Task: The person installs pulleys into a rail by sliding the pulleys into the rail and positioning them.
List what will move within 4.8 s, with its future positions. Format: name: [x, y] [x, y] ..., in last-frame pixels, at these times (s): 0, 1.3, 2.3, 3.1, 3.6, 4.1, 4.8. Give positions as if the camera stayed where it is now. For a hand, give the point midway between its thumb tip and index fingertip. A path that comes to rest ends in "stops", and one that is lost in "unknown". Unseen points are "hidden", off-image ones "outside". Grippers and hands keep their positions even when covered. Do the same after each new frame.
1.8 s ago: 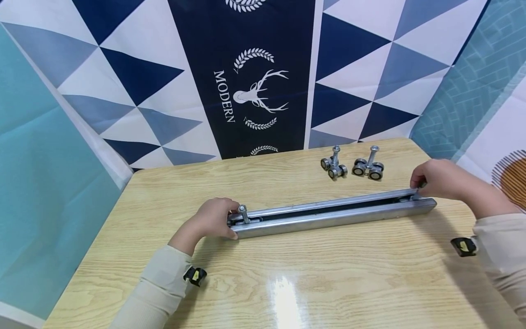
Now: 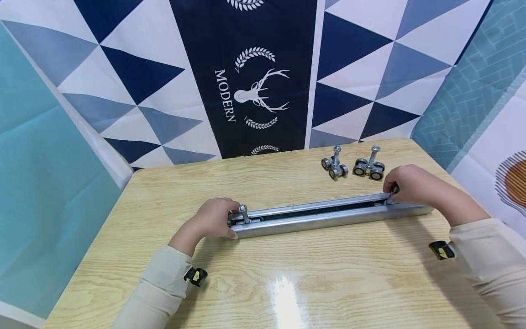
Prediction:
metal four-wheel pulley with bolt: [388, 199] [367, 201] [355, 203] [346, 204] [341, 205] [333, 206] [322, 207]
right hand: [398, 195] [376, 198] [363, 200] [354, 201] [348, 202] [342, 203] [328, 205]

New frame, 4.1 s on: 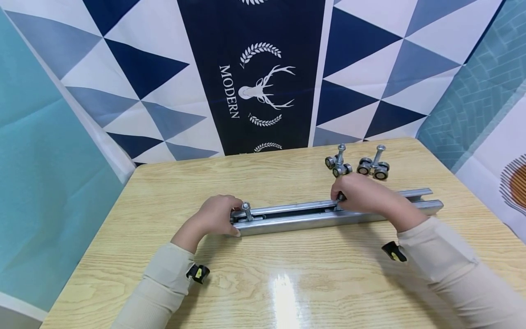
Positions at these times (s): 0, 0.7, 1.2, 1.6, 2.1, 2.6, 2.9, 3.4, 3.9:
metal four-wheel pulley with bolt: [338, 206] [326, 207] [321, 207] [316, 208] [310, 210] [306, 209] [303, 209] [301, 210] [299, 211]
right hand: [346, 203] [333, 204] [329, 205] [324, 206] [319, 207] [314, 208] [311, 208] [309, 208] [306, 208]

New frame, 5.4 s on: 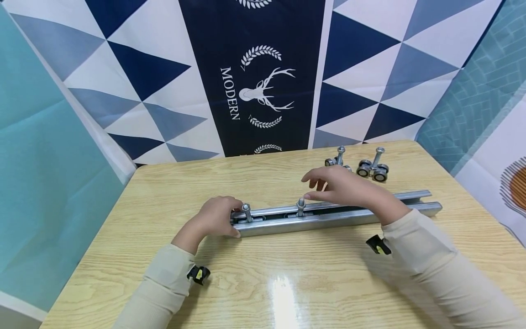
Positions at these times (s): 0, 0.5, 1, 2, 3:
right hand: [313, 191] [338, 179] [362, 165] [381, 149] [386, 158]

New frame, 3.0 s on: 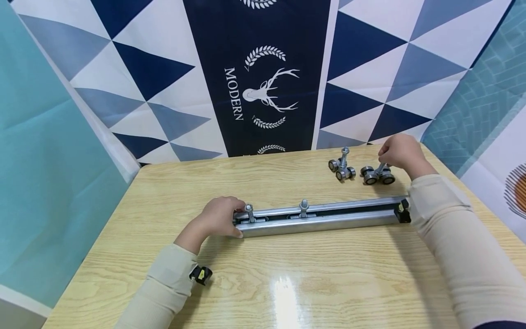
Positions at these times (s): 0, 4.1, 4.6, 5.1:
metal four-wheel pulley with bolt: [379, 173] hidden [434, 202] [426, 203]

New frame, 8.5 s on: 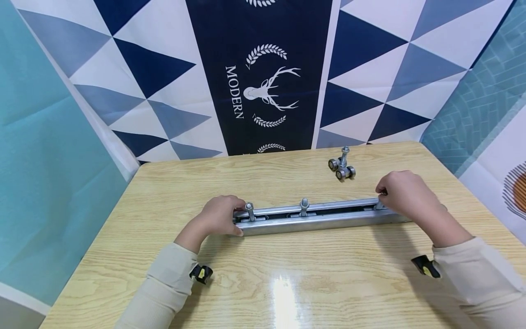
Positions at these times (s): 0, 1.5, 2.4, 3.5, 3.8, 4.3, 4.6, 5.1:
metal four-wheel pulley with bolt: [379, 206] [364, 207] [357, 206] stops
right hand: [396, 196] [378, 199] [367, 200] [359, 199] [357, 197] [366, 178] [367, 173] [367, 163]

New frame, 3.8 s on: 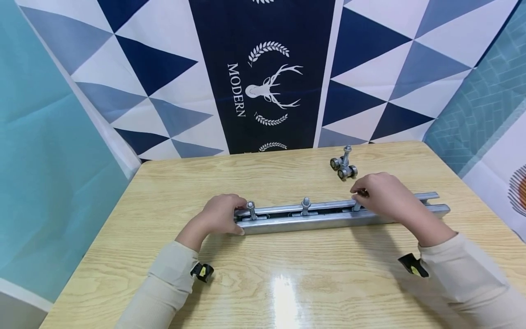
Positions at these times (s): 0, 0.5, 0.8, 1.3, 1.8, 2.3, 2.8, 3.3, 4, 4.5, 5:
metal four-wheel pulley with bolt: [344, 165] [344, 165] [344, 165] [344, 165] [344, 165] [344, 165] [344, 165] [345, 166] [359, 165] [369, 167] [382, 170]
right hand: [360, 196] [368, 177] [369, 172] [369, 162] [371, 150] [356, 151] [351, 152] [355, 153] [367, 152] [378, 153] [392, 156]

